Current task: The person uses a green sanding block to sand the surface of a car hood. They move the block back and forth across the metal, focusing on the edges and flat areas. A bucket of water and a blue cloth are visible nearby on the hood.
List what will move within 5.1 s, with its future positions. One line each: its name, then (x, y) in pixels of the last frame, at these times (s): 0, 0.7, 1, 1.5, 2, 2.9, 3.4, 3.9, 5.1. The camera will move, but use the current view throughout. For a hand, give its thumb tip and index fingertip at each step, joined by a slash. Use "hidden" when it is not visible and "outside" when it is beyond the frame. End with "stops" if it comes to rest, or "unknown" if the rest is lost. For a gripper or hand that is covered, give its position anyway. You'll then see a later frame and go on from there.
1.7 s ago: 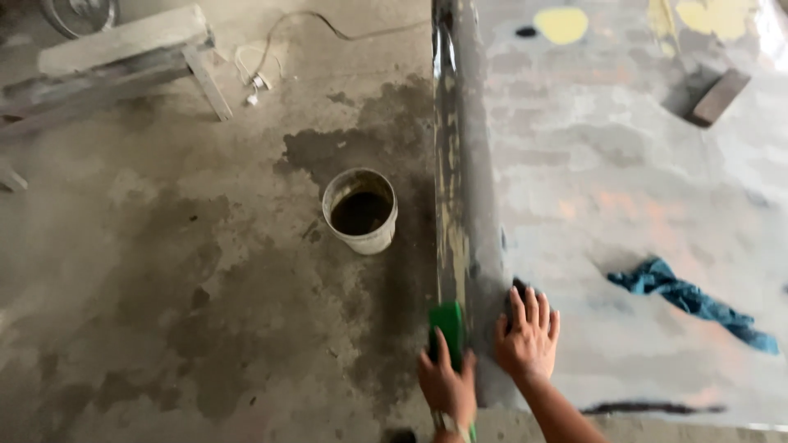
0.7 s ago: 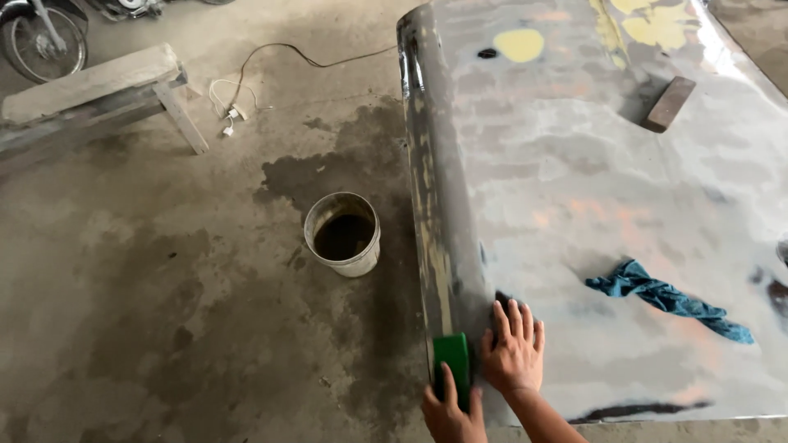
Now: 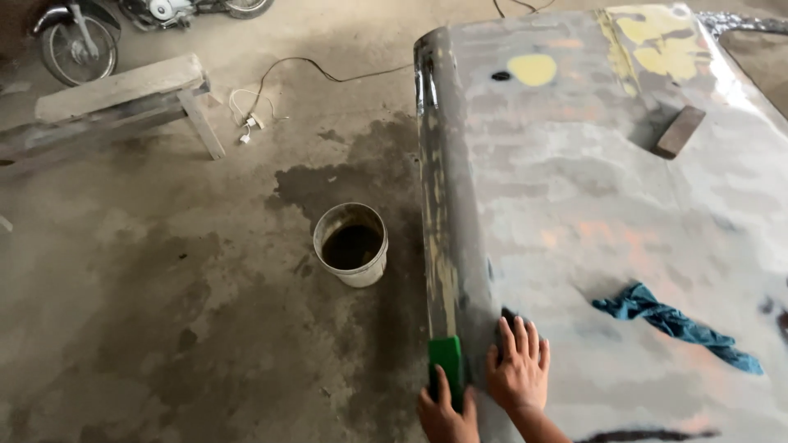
green sanding block: (447, 375) (431, 357) (442, 366) (434, 357) (440, 376) (445, 380) (448, 385) (425, 363) (453, 390)
left hand: (465, 381)/(433, 360) (456, 366)/(423, 348) (468, 383)/(435, 360) (459, 368)/(426, 351) (455, 378)/(423, 359) (463, 390)/(430, 365) (471, 400)/(437, 371) (452, 377)/(418, 357) (473, 408)/(442, 373)

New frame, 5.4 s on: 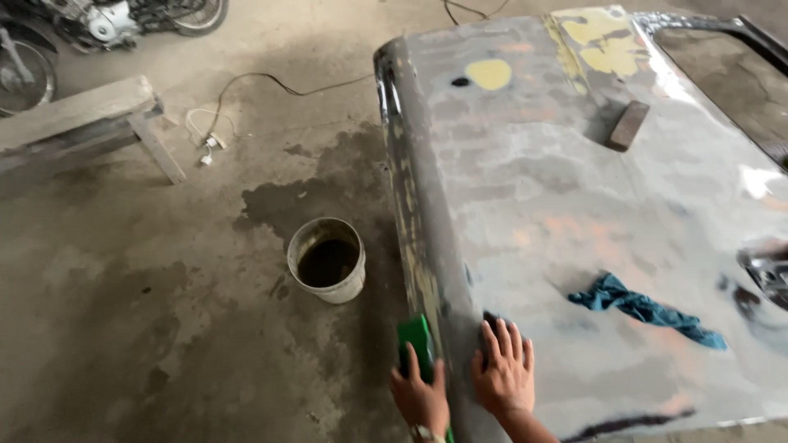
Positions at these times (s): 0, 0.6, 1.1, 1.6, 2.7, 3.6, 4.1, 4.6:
green sanding block: (419, 354) (461, 387) (455, 380) (467, 376) (502, 374) (520, 385) (519, 387) (512, 387)
left hand: (443, 366)/(411, 348) (475, 400)/(446, 372) (476, 400)/(445, 368) (487, 394)/(460, 357) (526, 393)/(498, 356) (541, 399)/(514, 366) (536, 399)/(499, 369) (530, 398)/(495, 378)
right hand: (480, 355)/(489, 323) (482, 364)/(490, 333) (483, 377)/(488, 346) (493, 395)/(490, 369) (550, 421)/(541, 375) (556, 436)/(547, 390) (546, 441)/(543, 392) (521, 404)/(532, 386)

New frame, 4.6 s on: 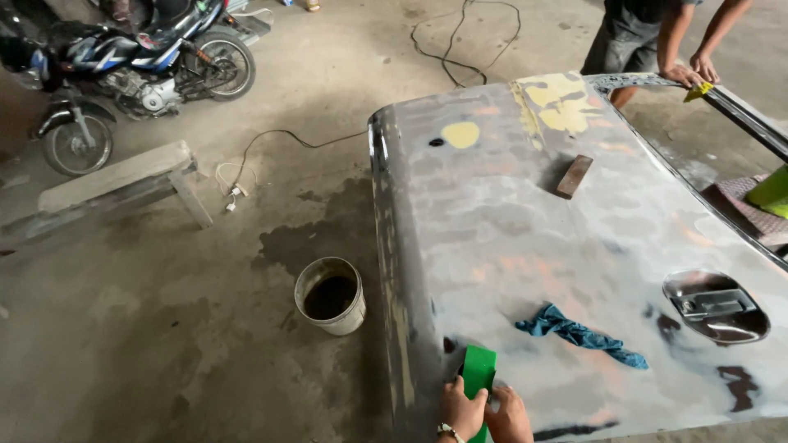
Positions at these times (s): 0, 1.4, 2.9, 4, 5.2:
green sanding block: (474, 385) (469, 394) (477, 387) (486, 357) (475, 359)
left hand: (484, 391)/(459, 376) (477, 415)/(458, 408) (453, 427)/(434, 367) (460, 431)/(432, 348) (451, 428)/(436, 356)
right hand: (483, 401)/(493, 386) (484, 388)/(489, 390) (471, 417)/(476, 378) (473, 387)/(481, 354) (465, 387)/(471, 352)

